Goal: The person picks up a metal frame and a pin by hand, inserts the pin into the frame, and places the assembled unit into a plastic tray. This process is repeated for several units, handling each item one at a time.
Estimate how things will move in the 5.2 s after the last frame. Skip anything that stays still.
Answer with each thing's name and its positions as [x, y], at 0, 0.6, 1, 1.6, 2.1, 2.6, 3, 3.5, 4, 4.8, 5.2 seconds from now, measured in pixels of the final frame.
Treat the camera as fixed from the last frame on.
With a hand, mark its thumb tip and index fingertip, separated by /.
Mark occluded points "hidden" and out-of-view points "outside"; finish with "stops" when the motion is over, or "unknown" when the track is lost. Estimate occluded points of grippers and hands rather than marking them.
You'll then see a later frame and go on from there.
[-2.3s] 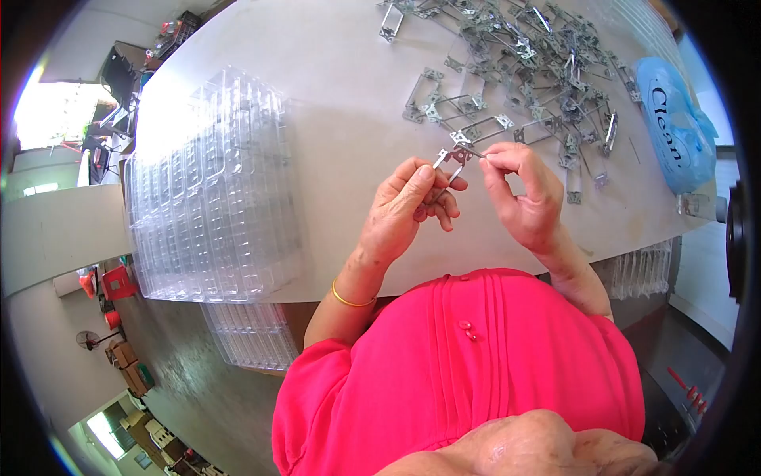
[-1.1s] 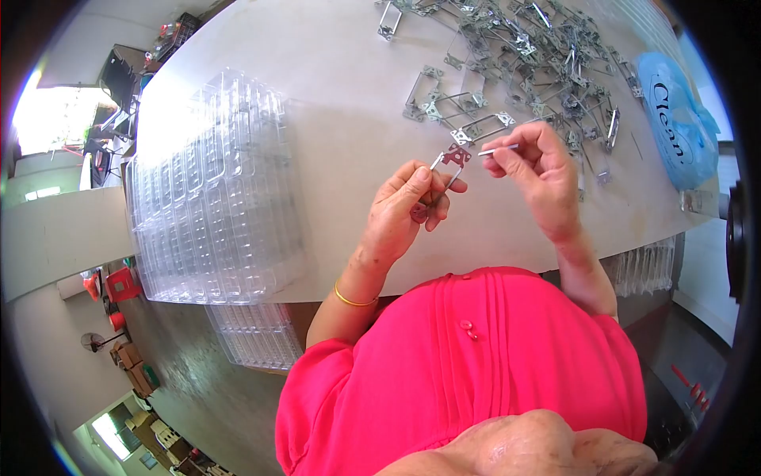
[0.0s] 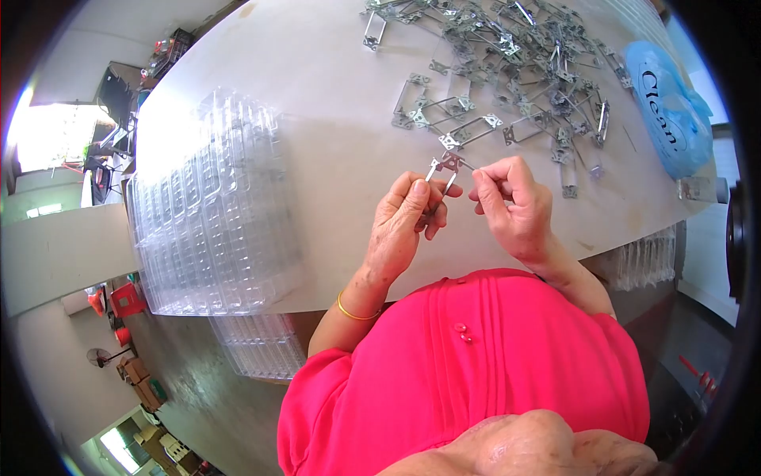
metal frame: [438, 187] [441, 183] [452, 195] [445, 202] [451, 196] [424, 182] [444, 184] [416, 189] [426, 178] [454, 190] [456, 209]
thin metal pin: [471, 168] [471, 169] [468, 178] [487, 176] [470, 182] [460, 202] [456, 199] [452, 196] [462, 187] [480, 171] [481, 183]
left hand: [420, 178]/[435, 202] [428, 189]/[443, 201] [443, 208]/[453, 205] [431, 196]/[445, 218] [434, 198]/[449, 218] [409, 183]/[430, 193] [429, 191]/[447, 198] [432, 200]/[396, 150] [420, 186]/[400, 153] [411, 197]/[408, 173] [431, 213]/[429, 198]
right hand: [481, 177]/[490, 180] [479, 176]/[487, 178] [475, 182]/[467, 182] [502, 160]/[500, 163] [478, 190]/[485, 189] [476, 204]/[483, 212] [451, 225]/[456, 225] [467, 211]/[470, 211] [455, 217]/[459, 214] [497, 183]/[494, 195] [496, 192]/[493, 207]

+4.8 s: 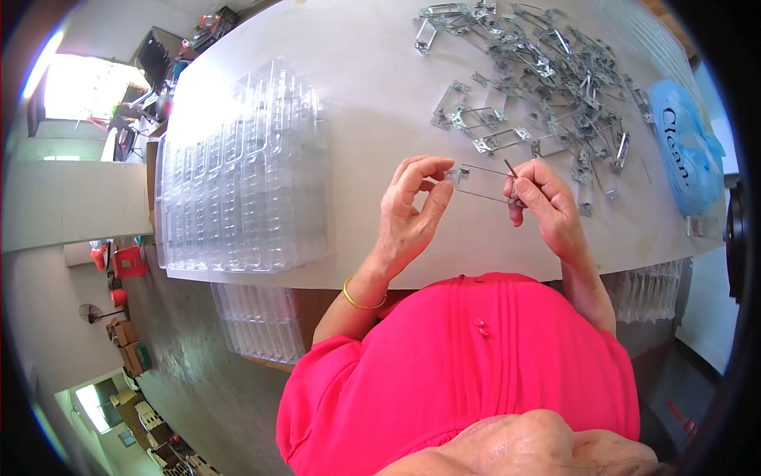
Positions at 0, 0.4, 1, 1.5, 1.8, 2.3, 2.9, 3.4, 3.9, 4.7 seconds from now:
metal frame: [484, 186] [483, 204] [425, 232] [157, 186] [149, 175] [164, 162] [170, 163] [171, 167] hidden hidden
thin metal pin: [510, 169] [510, 180] [508, 182] [497, 204] [502, 198] [506, 194] [504, 195] [502, 197] [502, 202] [507, 198]
left hand: [446, 183]/[446, 162] [462, 201]/[462, 186] [389, 250]/[385, 247] [149, 200]/[151, 204] [142, 180]/[142, 184] [153, 172]/[152, 171] [159, 172]/[156, 172] [152, 176]/[149, 175] [175, 71]/[171, 78] [482, 132]/[474, 115]
right hand: [525, 181]/[520, 192] [522, 189]/[518, 203] [517, 187]/[513, 197] [504, 209]/[506, 216] [508, 204]/[510, 213] [511, 202]/[513, 211] [510, 203]/[513, 212] [510, 204]/[512, 214] [511, 207]/[511, 210] [514, 209]/[514, 206]

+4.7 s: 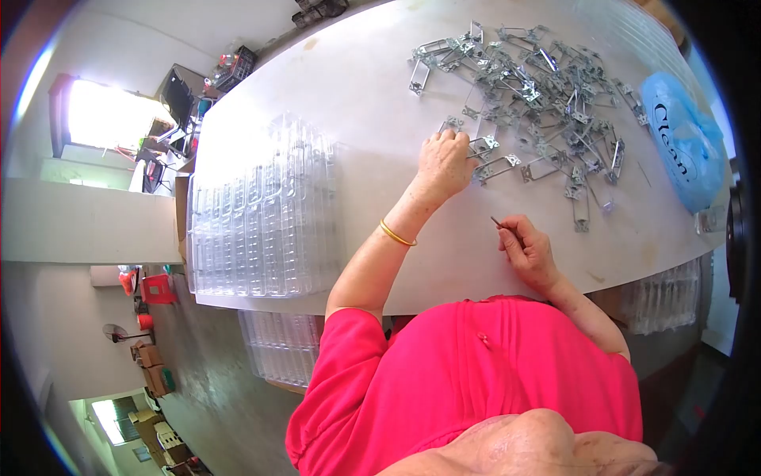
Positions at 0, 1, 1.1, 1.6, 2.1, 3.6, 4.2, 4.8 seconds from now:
metal frame: [478, 146] [487, 183] [483, 196] [475, 211] [474, 222] [475, 227] [496, 249] hidden
thin metal pin: [498, 224] [531, 201] [533, 193] [496, 189] [494, 192] [481, 213] [494, 235] hidden
left hand: [474, 163]/[465, 148] [472, 196]/[472, 193] [466, 212]/[469, 206] [453, 229]/[461, 215] [440, 210]/[452, 207] [465, 240]/[463, 241] [479, 276]/[473, 274] [454, 320]/[460, 317]
right hand: [506, 233]/[505, 230] [531, 212]/[527, 202] [534, 202]/[528, 193] [502, 201]/[499, 195] [498, 199]/[497, 195] [489, 224]/[488, 215] [495, 236]/[501, 243] [470, 264]/[473, 269]

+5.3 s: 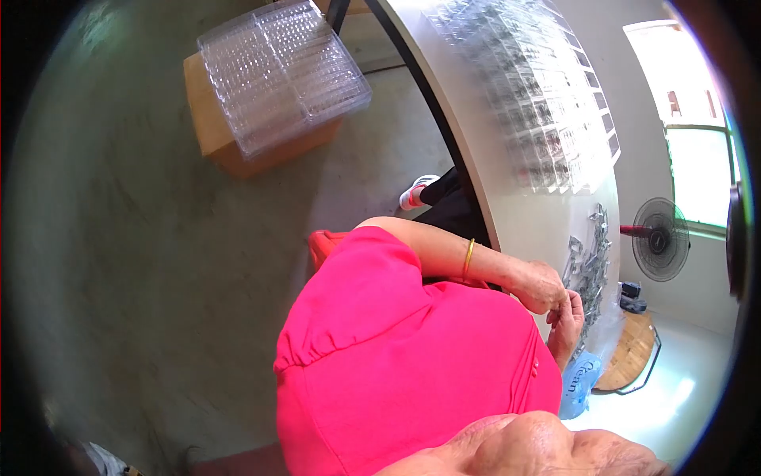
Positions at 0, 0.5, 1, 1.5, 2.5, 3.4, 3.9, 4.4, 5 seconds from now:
metal frame: hidden hidden hidden [586, 302] [588, 291] [571, 324] [593, 292] [589, 287] [573, 299]
thin metal pin: hidden hidden hidden hidden [587, 299] [573, 326] [587, 316] [589, 295] [576, 303]
left hand: [552, 306]/[551, 314] [548, 294]/[551, 305] [554, 296]/[550, 300] [596, 290]/[587, 298] [584, 292]/[582, 294] [570, 321]/[569, 320] [599, 281]/[591, 291] [589, 285]/[582, 288] [568, 292]/[569, 290]
right hand: [566, 292]/[563, 295] [563, 280]/[561, 282] [565, 281]/[561, 285] [599, 309]/[597, 308] [586, 305]/[585, 305] [578, 325]/[575, 318] [586, 323]/[585, 316] [592, 304]/[592, 292] [579, 310]/[576, 296]

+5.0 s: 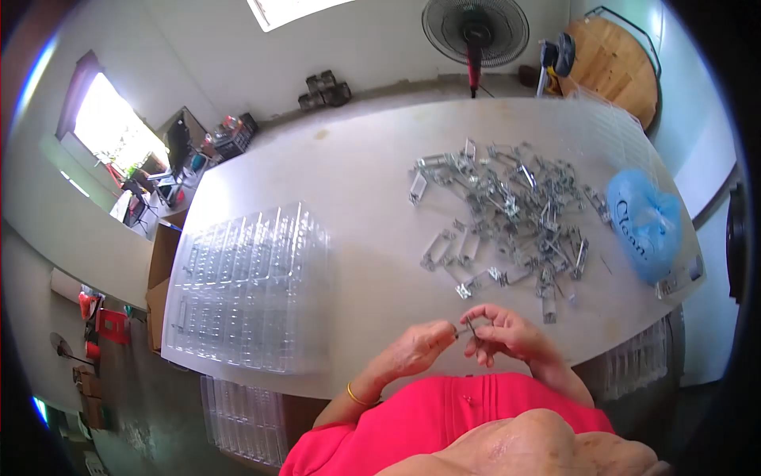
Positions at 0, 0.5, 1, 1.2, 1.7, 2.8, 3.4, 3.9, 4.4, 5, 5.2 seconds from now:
metal frame: [464, 332] [462, 344] [461, 342] [471, 347] [461, 341] [437, 311] [447, 307] [457, 320] [465, 332] [438, 316] [439, 308]
thin metal pin: [472, 328] [475, 331] [477, 334] [478, 335] hidden [482, 300] [457, 299] hidden hidden [462, 300] [456, 300]
left hand: [450, 339]/[450, 336] [454, 355]/[445, 351] [453, 355]/[446, 351] [455, 357]/[450, 352] [457, 332]/[451, 340] [422, 293]/[453, 302] [439, 308]/[454, 314] [456, 334]/[445, 323] [467, 342]/[459, 332] [425, 302]/[453, 317] [428, 307]/[450, 316]
right hand: [481, 329]/[467, 320] [473, 338]/[467, 337] [467, 340]/[464, 338] [477, 324]/[474, 323] [473, 330]/[478, 325] [487, 300]/[491, 294] [467, 305]/[475, 302] [466, 319]/[461, 313] [480, 306]/[481, 306] [472, 309]/[474, 301] [469, 307]/[471, 302]

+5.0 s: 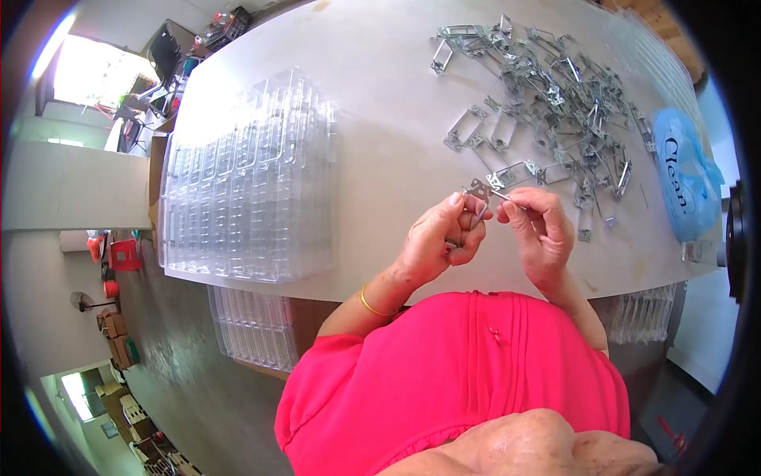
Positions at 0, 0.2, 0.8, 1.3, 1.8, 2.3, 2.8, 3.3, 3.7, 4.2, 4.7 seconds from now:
metal frame: [468, 212] [470, 202] [471, 219] [492, 237] [477, 229] [484, 220] [484, 216] [493, 222] [477, 210] [501, 230] [500, 242]
thin metal pin: [502, 196] [493, 195] [500, 223] [502, 230] [529, 204] [497, 215] [515, 211] [508, 209] [497, 215] [510, 216] [506, 238]
left hand: [454, 192]/[486, 216] [456, 200]/[482, 214] [471, 228]/[473, 230] [485, 251]/[485, 245] [467, 208]/[489, 235] [478, 223]/[485, 230] [487, 231]/[479, 206] [488, 229]/[491, 200] [491, 232]/[489, 223] [479, 255]/[490, 254] [485, 266]/[486, 261]
right hand: [512, 210]/[517, 200] [508, 206]/[513, 201] [502, 225]/[497, 213] [510, 230]/[496, 224] [539, 201]/[537, 202] [502, 222]/[507, 222] [521, 220]/[520, 228] [511, 220]/[519, 218] [506, 226]/[514, 223] [516, 226]/[518, 222] [509, 243]/[513, 237]

